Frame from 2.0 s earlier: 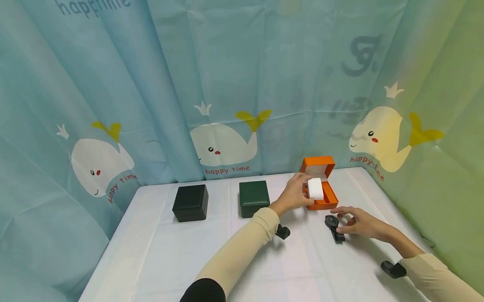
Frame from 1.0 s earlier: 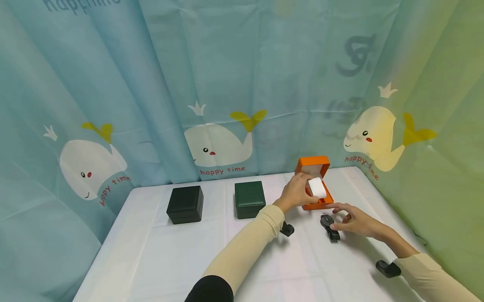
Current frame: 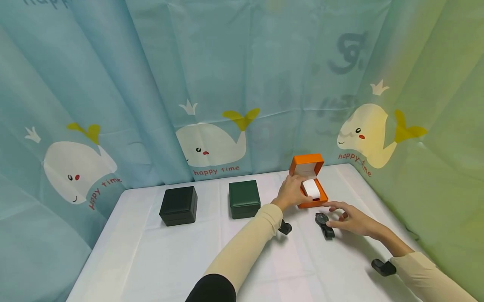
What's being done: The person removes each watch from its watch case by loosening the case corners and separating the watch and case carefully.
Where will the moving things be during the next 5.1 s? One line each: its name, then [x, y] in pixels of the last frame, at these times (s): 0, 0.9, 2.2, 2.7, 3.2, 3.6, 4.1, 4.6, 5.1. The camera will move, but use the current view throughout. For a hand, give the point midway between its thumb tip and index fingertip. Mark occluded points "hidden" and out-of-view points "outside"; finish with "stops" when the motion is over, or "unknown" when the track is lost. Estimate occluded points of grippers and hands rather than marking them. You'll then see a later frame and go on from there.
left hand: [311, 189] [310, 192] [310, 191] [310, 192] [311, 189] [311, 190] [309, 192] [301, 196] [289, 197]
right hand: [325, 215] [326, 215] [327, 215] [327, 213] [325, 212] [325, 210] [326, 202] [323, 199] [317, 198]

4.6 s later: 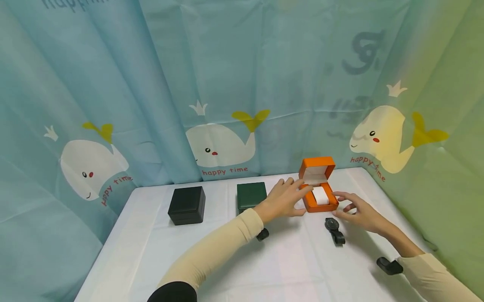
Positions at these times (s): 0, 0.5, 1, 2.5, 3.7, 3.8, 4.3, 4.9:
left hand: [310, 200] [298, 200] [281, 197] [249, 196] [239, 201] stops
right hand: [334, 204] [327, 202] [317, 198] [284, 193] [266, 195] [264, 195] [260, 197] [260, 196]

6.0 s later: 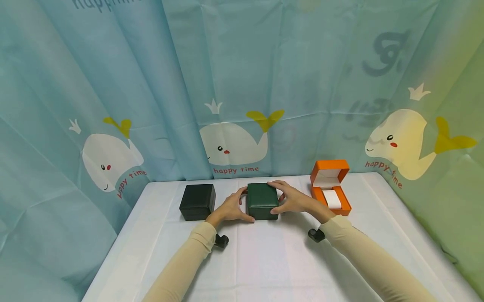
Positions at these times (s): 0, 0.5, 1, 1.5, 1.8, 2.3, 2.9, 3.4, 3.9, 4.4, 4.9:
right hand: [269, 197] [269, 198] [269, 197] [269, 197] [269, 197] [269, 195] [269, 193] [269, 191] [268, 188] [269, 179] [272, 167]

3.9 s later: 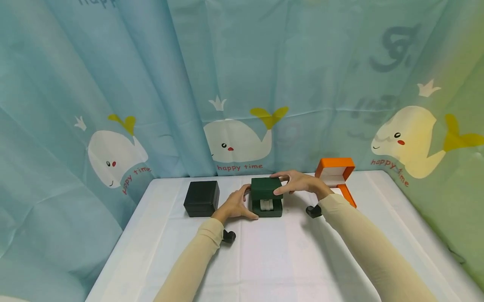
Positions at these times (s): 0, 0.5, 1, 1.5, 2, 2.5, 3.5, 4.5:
right hand: [272, 185] [273, 177] [276, 165] [276, 165] [276, 167] [276, 166] [282, 168] [283, 186]

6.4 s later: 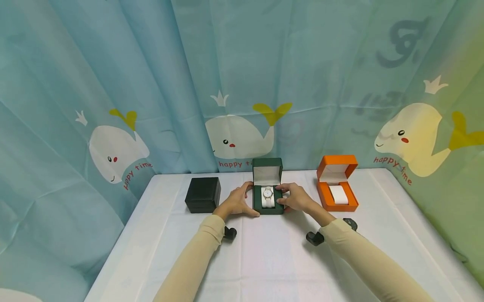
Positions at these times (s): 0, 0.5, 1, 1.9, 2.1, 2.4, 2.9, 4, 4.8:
left hand: [257, 199] [257, 199] [256, 195] [261, 193] [261, 193] [265, 194] stops

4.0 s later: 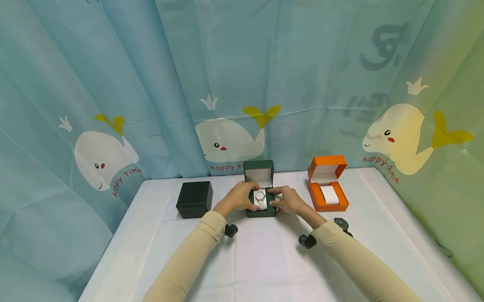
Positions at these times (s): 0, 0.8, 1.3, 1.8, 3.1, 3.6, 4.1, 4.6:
right hand: [269, 198] [268, 199] [269, 199] [269, 199] [269, 199] [270, 196] [269, 190] [267, 185]

